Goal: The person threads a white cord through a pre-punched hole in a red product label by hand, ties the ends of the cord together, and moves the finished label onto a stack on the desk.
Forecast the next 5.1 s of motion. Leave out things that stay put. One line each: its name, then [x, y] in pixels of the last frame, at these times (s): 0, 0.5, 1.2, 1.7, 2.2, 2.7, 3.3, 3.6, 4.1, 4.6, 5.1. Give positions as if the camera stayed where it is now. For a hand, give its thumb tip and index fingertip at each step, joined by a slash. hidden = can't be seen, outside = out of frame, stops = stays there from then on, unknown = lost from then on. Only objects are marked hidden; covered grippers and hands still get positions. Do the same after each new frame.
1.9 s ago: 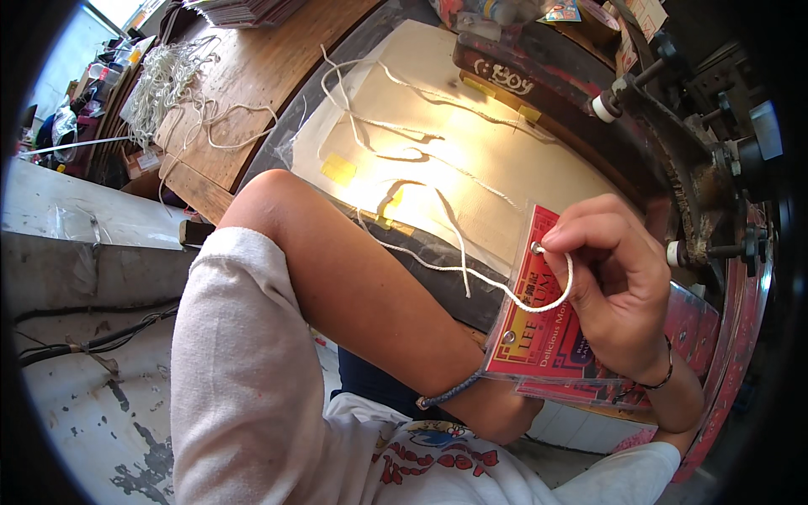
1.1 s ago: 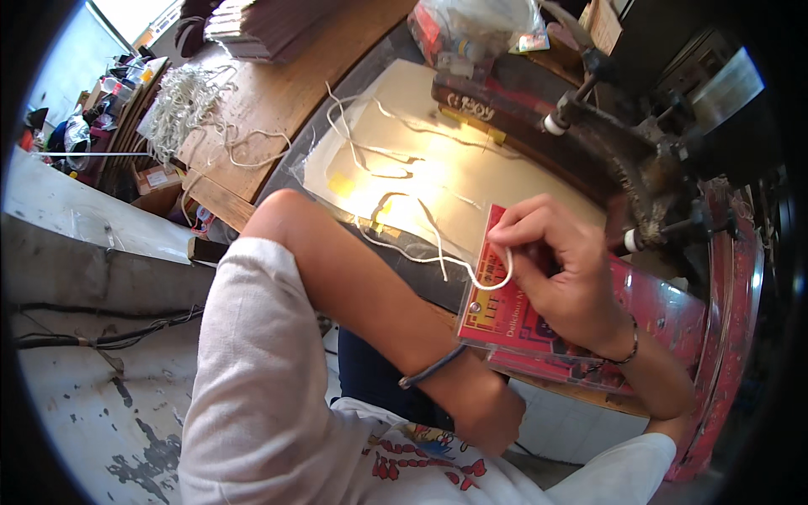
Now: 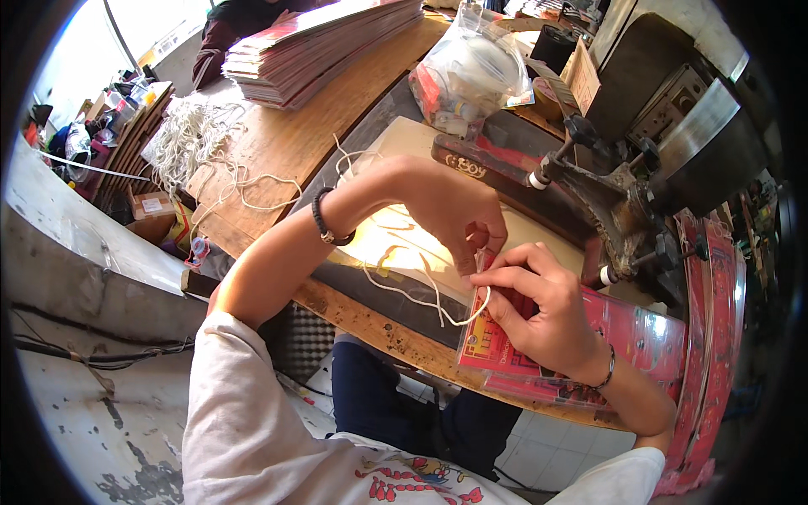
white cord: [442, 311] [445, 330] [442, 333] [501, 274] [472, 230] [493, 286] [511, 276] [523, 270] [519, 284] [504, 292] [510, 280]
left hand: [462, 284]/[476, 264] [490, 289]/[501, 284] [484, 288]/[500, 289] [452, 154]/[446, 156] [364, 14]/[371, 21] [457, 297]/[489, 248] [492, 284]/[471, 254] [513, 274]/[482, 258] [507, 278]/[462, 252] [499, 280]/[463, 260] [500, 281]/[460, 262]
right hand: [488, 297]/[482, 279] [511, 288]/[501, 268] [511, 290]/[498, 270] [550, 320]/[541, 318] [565, 288]/[560, 276] [528, 283]/[501, 283] [564, 286]/[532, 250] [556, 265]/[536, 262] [512, 312]/[524, 280] [532, 327]/[538, 326] [516, 321]/[504, 300]

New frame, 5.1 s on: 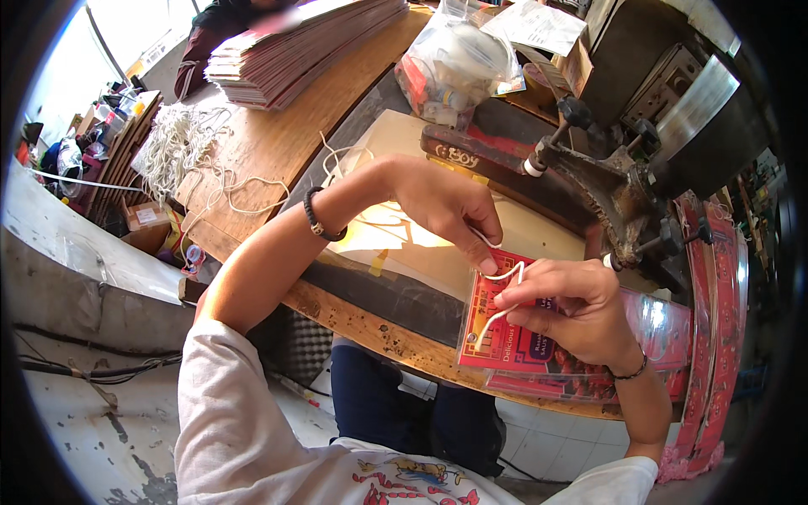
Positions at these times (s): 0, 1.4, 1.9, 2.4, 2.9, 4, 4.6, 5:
white cord: [508, 273] [500, 257] [506, 271] [502, 274] [500, 275] [507, 282] [468, 308] [478, 303]
left hand: [497, 275]/[455, 256] [519, 246]/[523, 232] [516, 260]/[514, 248] [434, 310]/[442, 296] [456, 338]/[440, 339] [459, 344]/[430, 313] [434, 234]/[423, 256] [525, 266]/[503, 272]
right hand: [516, 316]/[502, 295] [562, 239]/[565, 215] [530, 267]/[537, 243] [507, 333]/[506, 325] [509, 330]/[504, 320] [510, 346]/[484, 331] [480, 355]/[478, 309] [514, 280]/[530, 267]

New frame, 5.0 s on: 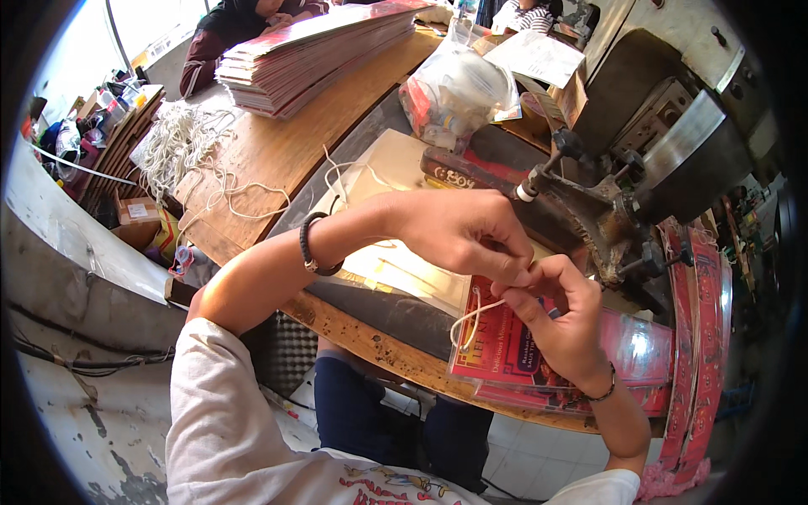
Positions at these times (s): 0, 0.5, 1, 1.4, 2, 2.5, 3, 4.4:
white cord: [470, 316] [506, 316] [499, 304] [492, 300] [467, 288] [460, 287] [460, 283] [478, 270]
left hand: [515, 282]/[494, 288] [541, 232]/[550, 249] [534, 255]/[533, 256] [543, 237]/[549, 233] [525, 254]/[530, 250] [525, 259]/[524, 259] [528, 255]/[531, 260] [543, 238]/[544, 245]
right hand: [503, 295]/[519, 284] [568, 282]/[572, 268] [574, 254]/[576, 248] [553, 248]/[555, 248] [531, 257]/[542, 243] [539, 264]/[543, 249] [545, 258]/[558, 250] [550, 249]/[561, 240]

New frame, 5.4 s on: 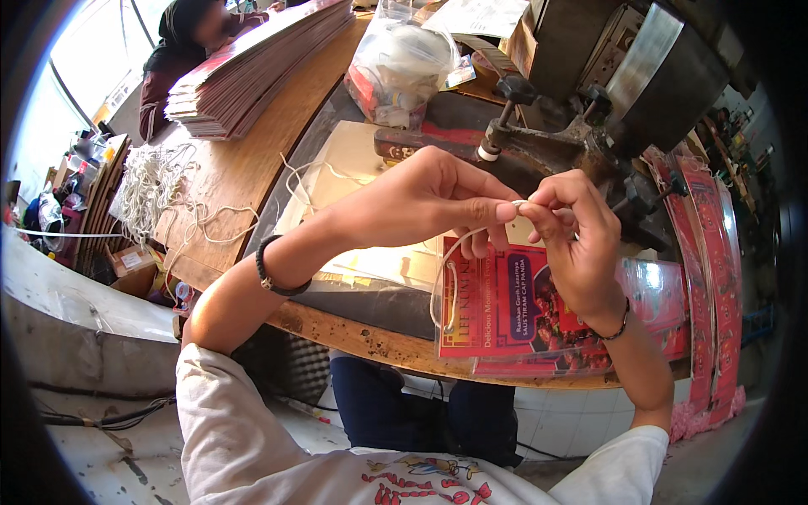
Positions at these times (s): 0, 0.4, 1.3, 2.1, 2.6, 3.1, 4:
white cord: [448, 254] [464, 260] [471, 263] [461, 258] stops
left hand: [512, 213]/[516, 226] [502, 223]/[510, 225] [508, 234]/[507, 222] [500, 211]/[491, 215] [488, 215]/[488, 216] [480, 215]/[493, 214] [480, 226]/[487, 212]
right hand: [523, 205]/[535, 197] [534, 194]/[541, 187] [516, 214]/[517, 210] [503, 226]/[498, 226] [495, 237]/[489, 221] [495, 224]/[494, 196] [497, 220]/[505, 223]

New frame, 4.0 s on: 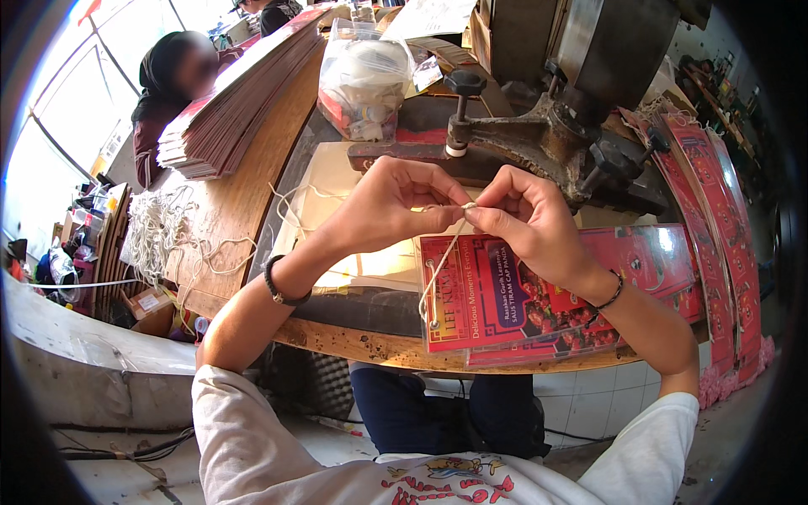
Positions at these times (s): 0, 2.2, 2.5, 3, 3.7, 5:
white cord: [444, 256] [438, 259] [441, 255] [443, 254] [441, 260] [443, 289]
left hand: [457, 220]/[463, 206] [450, 212]/[446, 198] [453, 208]/[450, 194] [453, 207]/[453, 192] [459, 225]/[457, 200] [423, 187]/[426, 190]
right hand: [471, 212]/[481, 213] [474, 219]/[469, 208] [472, 212]/[463, 194] [474, 214]/[471, 203] [475, 214]/[472, 207] [575, 352]/[598, 267]

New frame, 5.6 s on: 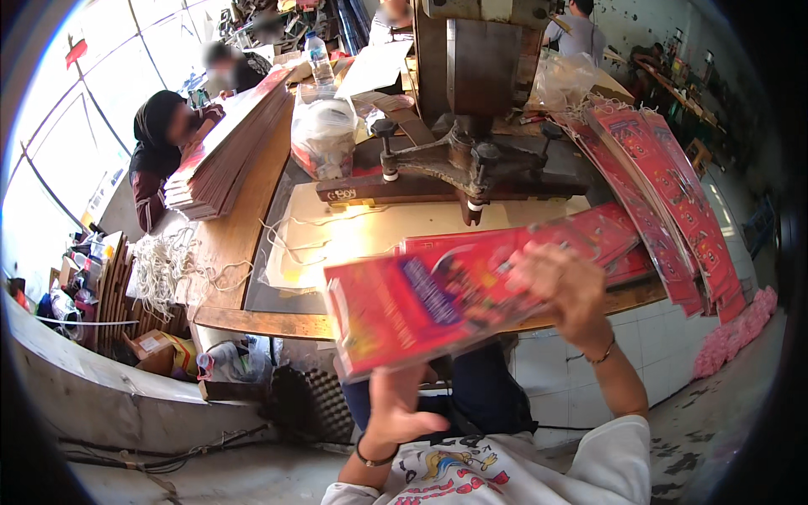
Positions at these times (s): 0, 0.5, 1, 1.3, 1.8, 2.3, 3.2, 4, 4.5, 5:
white cord: [332, 316] [213, 334] [585, 62] hidden hidden hidden hidden hidden hidden hidden
long red product label: [486, 288] [453, 305] [720, 194] [695, 188] [674, 211] [663, 197] stops
left hand: [437, 415]/[388, 314] [301, 368]/[292, 334] [362, 453]/[385, 380] [408, 467]/[432, 432] [405, 407]/[385, 386] [397, 358]/[376, 337] [386, 338]/[374, 333] [374, 343]/[369, 336] [379, 343]/[374, 336] [377, 339]/[366, 335]
right hand: [524, 320]/[516, 272] [600, 295]/[598, 262] [725, 328]/[733, 305] [704, 288]/[709, 269] [689, 303]/[684, 295] [474, 357]/[497, 324] [516, 337]/[510, 337] [503, 367]/[501, 358] stops

